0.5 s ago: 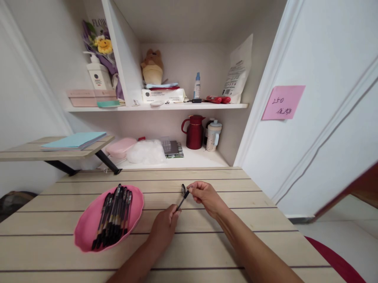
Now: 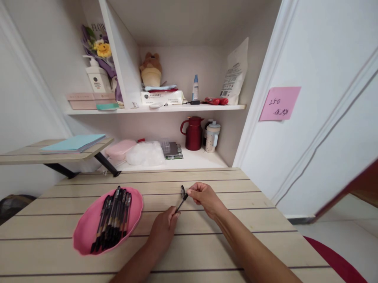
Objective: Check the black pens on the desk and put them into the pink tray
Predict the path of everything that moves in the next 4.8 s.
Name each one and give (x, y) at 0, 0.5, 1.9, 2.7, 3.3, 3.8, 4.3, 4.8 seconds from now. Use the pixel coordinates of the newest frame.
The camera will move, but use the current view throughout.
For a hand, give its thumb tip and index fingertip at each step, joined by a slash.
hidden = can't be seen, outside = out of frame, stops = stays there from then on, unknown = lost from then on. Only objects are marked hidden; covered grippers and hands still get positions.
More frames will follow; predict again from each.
black gel pen: (180, 205) (180, 205) (178, 204) (176, 199) (177, 198) (177, 200) (176, 203) (189, 212)
clear pen cap with black clip: (182, 191) (182, 191) (182, 191) (189, 173) (185, 178) (183, 185) (181, 185) (191, 192)
left hand: (179, 214)/(179, 222) (179, 214)/(179, 222) (178, 212)/(178, 220) (177, 210)/(178, 217) (178, 211)/(179, 217) (177, 211)/(178, 218) (177, 213)/(179, 219) (191, 222)/(194, 225)
right hand: (188, 191)/(192, 192) (188, 193)/(191, 193) (188, 191)/(189, 191) (189, 173)/(190, 174) (183, 181)/(183, 178) (178, 189)/(179, 188) (176, 192)/(180, 194) (189, 202)/(189, 203)

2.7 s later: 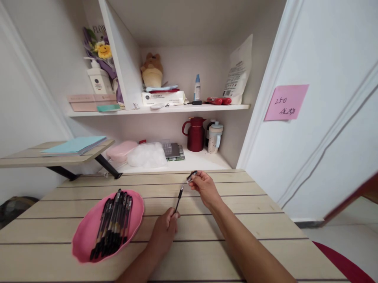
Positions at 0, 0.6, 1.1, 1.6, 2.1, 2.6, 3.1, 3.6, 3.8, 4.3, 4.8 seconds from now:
black gel pen: (178, 203) (179, 202) (179, 205) (178, 207) (192, 217) (194, 219) (195, 241) (103, 211) (102, 211) (104, 210) hidden
clear pen cap with black clip: (191, 176) (187, 182) (184, 188) (183, 189) (194, 197) (196, 200) (199, 213) hidden hidden hidden hidden
left hand: (179, 215)/(180, 222) (180, 216)/(181, 223) (179, 216)/(180, 223) (179, 218)/(181, 225) (194, 229)/(197, 232) (196, 235)/(200, 238) (196, 256)/(199, 259) (103, 222)/(106, 215) (100, 220)/(104, 216) (104, 215)/(107, 216) unknown
right hand: (192, 176)/(192, 177) (184, 184)/(185, 181) (180, 193)/(181, 192) (178, 196)/(182, 198) (191, 207)/(192, 208) (194, 204)/(192, 203) (188, 215)/(193, 215) (198, 250)/(202, 253) (197, 254)/(203, 256) (199, 255)/(204, 257) (197, 254)/(201, 255)

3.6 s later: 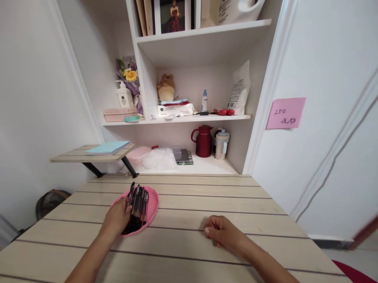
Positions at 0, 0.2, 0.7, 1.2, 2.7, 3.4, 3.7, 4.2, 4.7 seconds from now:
right hand: (204, 232)/(208, 235) (204, 235)/(208, 238) (205, 238)/(210, 240) (204, 239)/(207, 241) (203, 263)/(206, 265) (220, 218)/(232, 226) (232, 199)/(242, 211) (237, 190)/(250, 174) (240, 187)/(250, 169)

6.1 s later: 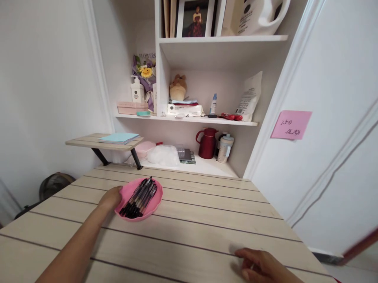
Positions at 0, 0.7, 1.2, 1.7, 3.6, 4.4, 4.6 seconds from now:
pink oval tray: (139, 199) (138, 205) (139, 210) (143, 209) (138, 209) stops
left hand: (119, 196)/(126, 193) (138, 185)/(144, 181) (137, 187)/(138, 180) (140, 187)/(145, 185) (133, 221)/(146, 196) (132, 215)/(146, 196) (130, 220)/(147, 196)

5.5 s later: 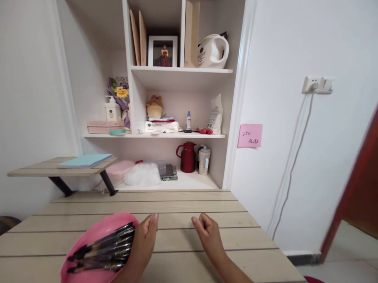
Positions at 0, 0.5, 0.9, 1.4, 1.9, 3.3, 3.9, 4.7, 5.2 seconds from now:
black gel pen: hidden hidden hidden hidden hidden (117, 224) (133, 212) (164, 222) (115, 230)
black gel pen: hidden hidden hidden hidden hidden (119, 227) (136, 214) (177, 233) (179, 233)
left hand: (158, 217)/(155, 231) (156, 192)/(151, 211) (153, 191)/(151, 212) (149, 190)/(147, 209) (146, 195)/(147, 202) (106, 233)/(111, 233) (140, 223)/(143, 219) (172, 228)/(172, 233) (109, 234)/(110, 237)
right hand: (195, 219)/(206, 232) (209, 189)/(210, 204) (210, 191)/(211, 207) (211, 192)/(209, 208) (193, 201)/(192, 195) (196, 207)/(195, 211) (189, 207)/(189, 215) (184, 207)/(183, 213) (188, 205)/(186, 211)

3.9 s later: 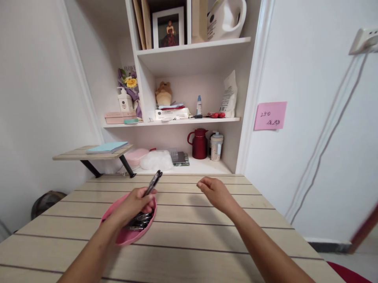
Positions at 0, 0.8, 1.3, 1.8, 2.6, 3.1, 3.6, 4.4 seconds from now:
black gel pen: (149, 187) (176, 197) (136, 202) hidden hidden hidden hidden hidden
black gel pen: (151, 189) (188, 206) (190, 207) (194, 211) (195, 215) (190, 216) stops
left hand: (155, 196)/(157, 194) (183, 202)/(183, 206) (132, 204)/(132, 207) (193, 202)/(199, 209) (196, 212)/(198, 208) (193, 207)/(195, 208) stops
right hand: (198, 184)/(198, 191) (194, 185)/(193, 191) (197, 184)/(196, 189) (195, 184)/(194, 189) (200, 184)/(198, 188) (192, 189)/(192, 194) stops

